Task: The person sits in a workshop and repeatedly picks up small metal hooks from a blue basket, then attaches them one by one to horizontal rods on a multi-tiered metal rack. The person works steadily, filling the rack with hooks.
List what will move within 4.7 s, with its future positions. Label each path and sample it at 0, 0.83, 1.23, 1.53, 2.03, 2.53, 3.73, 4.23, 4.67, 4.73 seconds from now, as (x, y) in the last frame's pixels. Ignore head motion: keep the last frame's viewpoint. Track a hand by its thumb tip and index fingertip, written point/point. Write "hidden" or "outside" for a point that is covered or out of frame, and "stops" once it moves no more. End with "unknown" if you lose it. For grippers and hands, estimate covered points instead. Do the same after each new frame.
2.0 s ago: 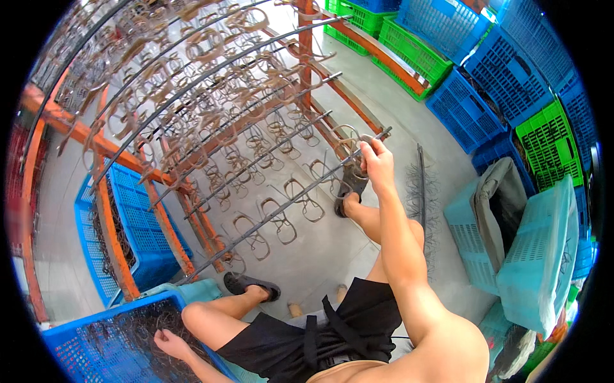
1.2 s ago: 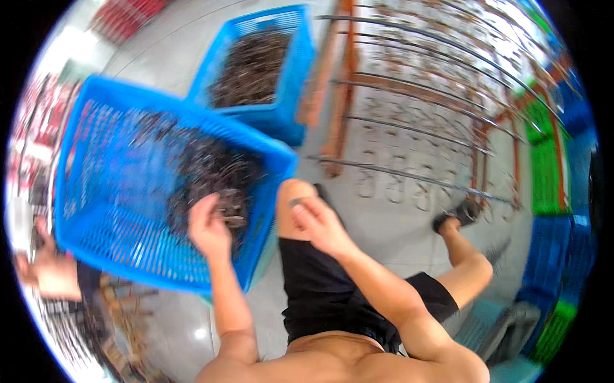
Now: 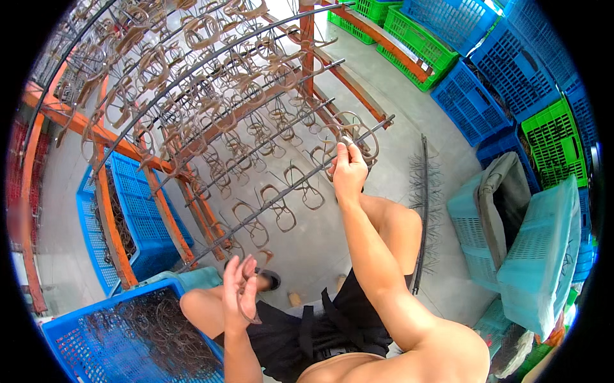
black metal rod with wire prongs: (290, 190) (290, 190) (290, 190) (290, 190) (292, 194) (293, 192) (271, 204) stops
brown eyeglass frame: (338, 144) (321, 154) (328, 154) stops
brown eyeglass frame: (249, 292) (277, 287) (299, 271) (298, 183) (303, 172) (291, 178) hidden hidden hidden hidden
brown eyeglass frame: hidden hidden hidden hidden hidden hidden hidden (204, 330) (290, 177) (286, 174)
left hand: (254, 280)/(237, 258) (275, 302)/(281, 289) (281, 283)/(279, 272) (217, 248)/(204, 238) (190, 253)/(189, 252) (193, 258)/(195, 258) (192, 335)/(187, 335) (180, 342)/(177, 332) (179, 292)/(172, 293) (178, 293)/(172, 293)
right hand: (341, 145)/(336, 148) (324, 152)/(323, 150) (301, 190)/(306, 172) (298, 199)/(297, 199) (312, 170)/(309, 178) (293, 178)/(293, 183) (302, 172)/(307, 169) (220, 335)/(205, 325) (303, 185)/(301, 193) (296, 186)/(293, 190)

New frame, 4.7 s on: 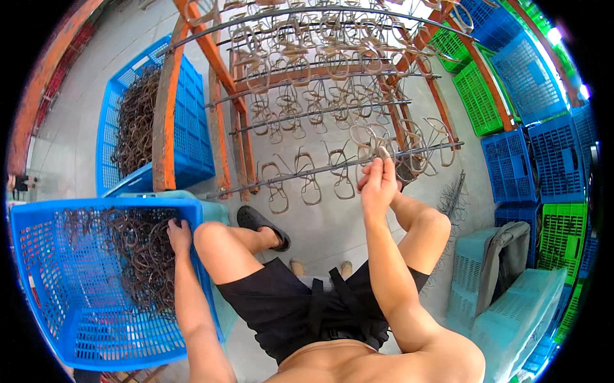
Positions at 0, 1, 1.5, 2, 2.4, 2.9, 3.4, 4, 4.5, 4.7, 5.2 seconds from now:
brown eyeglass frame: (369, 146) (342, 157) (340, 152) (341, 170) stops
brown eyeglass frame: hidden hidden (184, 242) (310, 196) (310, 165) (310, 166) (304, 163) (309, 162) (319, 171) stops
brown eyeglass frame: hidden hidden (171, 256) (230, 226) (188, 243) (222, 235) (235, 231) (238, 234) (264, 189) (265, 184) (250, 177)
left hand: (181, 220)/(173, 219) (168, 247)/(166, 243) (150, 269)/(155, 258) (212, 232)/(216, 219) (185, 249)/(185, 243) (190, 254)/(202, 247) (208, 241)/(223, 237) (213, 238)/(227, 234) (226, 188)/(230, 184) (242, 188)/(242, 187) (235, 189)/(241, 189)
right hand: (377, 160)/(371, 163) (340, 157)/(342, 151) (342, 153)/(343, 151) (306, 205)/(300, 205) (311, 160)/(304, 171) (296, 164)/(297, 164) (295, 163)/(296, 162) (298, 167)/(303, 158) (269, 188)/(268, 186) (271, 181)/(271, 178) (255, 181)/(255, 180)

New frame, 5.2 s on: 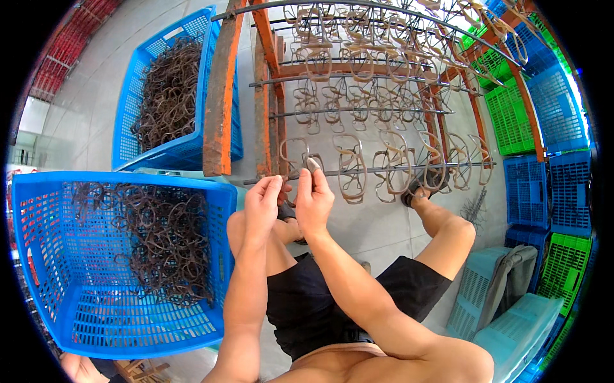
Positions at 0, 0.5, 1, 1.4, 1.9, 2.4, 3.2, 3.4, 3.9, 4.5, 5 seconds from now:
black metal rod with wire prongs: (372, 170) (371, 170) (378, 168) (385, 163) (373, 154) (470, 30) hidden hidden hidden hidden outside
black metal rod with wire prongs: (479, 211) (479, 211) (479, 211) (479, 211) (479, 211) (479, 211) (479, 211) (446, 242) (440, 232) (458, 232) (467, 229)
left hand: (280, 178)/(285, 179) (281, 175)/(283, 181) (274, 157)/(280, 166) (270, 148)/(269, 156) (253, 175)/(251, 170) unknown
right hand: (303, 172)/(302, 171) (298, 173)/(303, 162) (298, 171)/(304, 159) (344, 262)/(338, 238) (479, 161)/(480, 159) unknown

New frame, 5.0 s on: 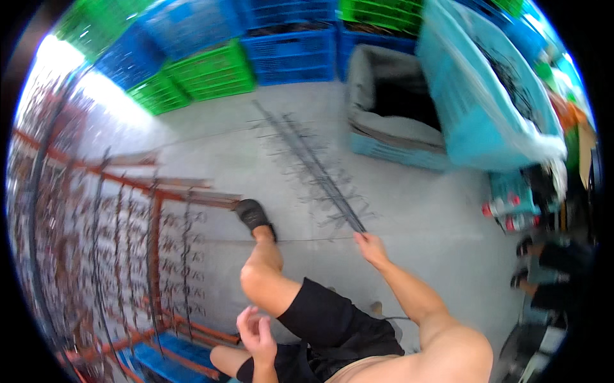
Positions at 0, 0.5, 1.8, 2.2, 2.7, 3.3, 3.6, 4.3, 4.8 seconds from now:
black metal rod with wire prongs: (315, 170) (386, 230) (221, 284) (223, 277) stops
brown eyeglass frame: hidden hidden hidden hidden hidden outside (217, 347) (201, 201) (196, 213)
brown eyeglass frame: hidden hidden hidden hidden hidden hidden (243, 361) (270, 349) (269, 346)
left hand: (264, 321)/(250, 309) (240, 186)/(260, 192) outside outside outside outside (260, 367)/(257, 370) (262, 363)/(250, 360) (262, 362)/(249, 351)
right hand: (357, 235)/(360, 242) (511, 255)/(518, 256) (224, 175)/(217, 172) (248, 187)/(239, 171) outside outside (222, 340)/(223, 342) (213, 191)/(213, 196) (202, 203)/(203, 205)

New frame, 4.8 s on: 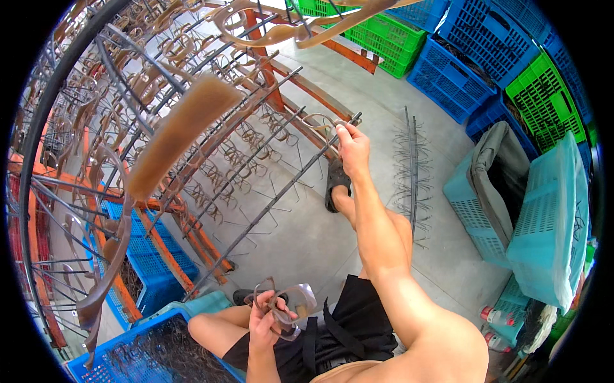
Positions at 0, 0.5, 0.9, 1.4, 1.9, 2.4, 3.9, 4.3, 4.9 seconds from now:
brown eyeglass frame: (296, 302) (284, 268) (266, 252) (320, 178) (308, 153) (295, 166) (286, 175) stops
brown eyeglass frame: (271, 306) (265, 293) (255, 286) (262, 276) (290, 295) (284, 303) (268, 296) (268, 295) (272, 294)
left hand: (274, 313)/(270, 294) (266, 296)/(261, 282) (259, 283)/(251, 271) (260, 280)/(250, 266) (286, 298)/(284, 284) (281, 304)/(283, 294) (269, 303)/(257, 283) (270, 303)/(259, 283) (275, 303)/(263, 282)
right hand: (340, 126)/(336, 128) (337, 127)/(336, 128) (290, 232)/(295, 213) (316, 182)/(316, 185) (315, 146)/(312, 146) (299, 155)/(298, 158) (291, 174)/(291, 173) (295, 174)/(293, 177) (288, 177)/(285, 184)

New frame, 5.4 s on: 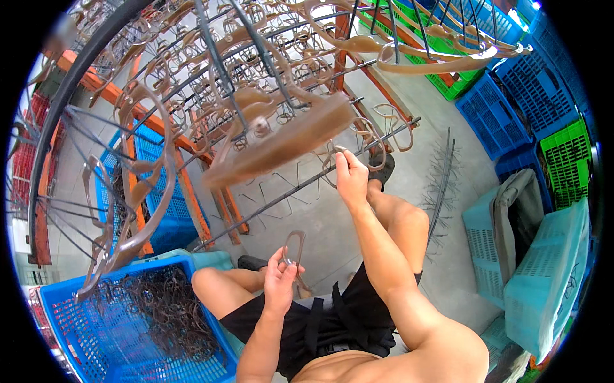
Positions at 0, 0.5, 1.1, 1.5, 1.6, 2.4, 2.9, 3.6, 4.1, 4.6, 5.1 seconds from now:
black metal rod with wire prongs: (302, 186) (302, 186) (302, 186) (302, 186) (302, 186) (301, 187) (298, 187) (284, 196) stops
brown eyeglass frame: (296, 260) (296, 251) (294, 245) (272, 211) (274, 208) (294, 182) (299, 180) hidden hidden hidden hidden
brown eyeglass frame: hidden hidden hidden hidden hidden hidden hidden hidden (148, 323) (164, 293) (280, 186)
left hand: (295, 265)/(287, 249) (294, 261)/(290, 243) (300, 261)/(289, 239) (274, 223)/(261, 213) (274, 221)/(261, 212) (217, 227)/(226, 231) (217, 230)/(224, 229) (189, 285)/(190, 290) (144, 340)/(146, 337) (160, 322)/(155, 319) (173, 316)/(167, 311)
right hand: (339, 154)/(339, 159) (337, 155)/(335, 158) (342, 157)/(345, 152) (291, 228)/(293, 208) (295, 217)/(294, 206) (296, 178)/(297, 176) (300, 172)/(300, 172) (283, 237)/(288, 218) (186, 326)/(183, 313) (174, 292)/(173, 287) (286, 193)/(285, 187)

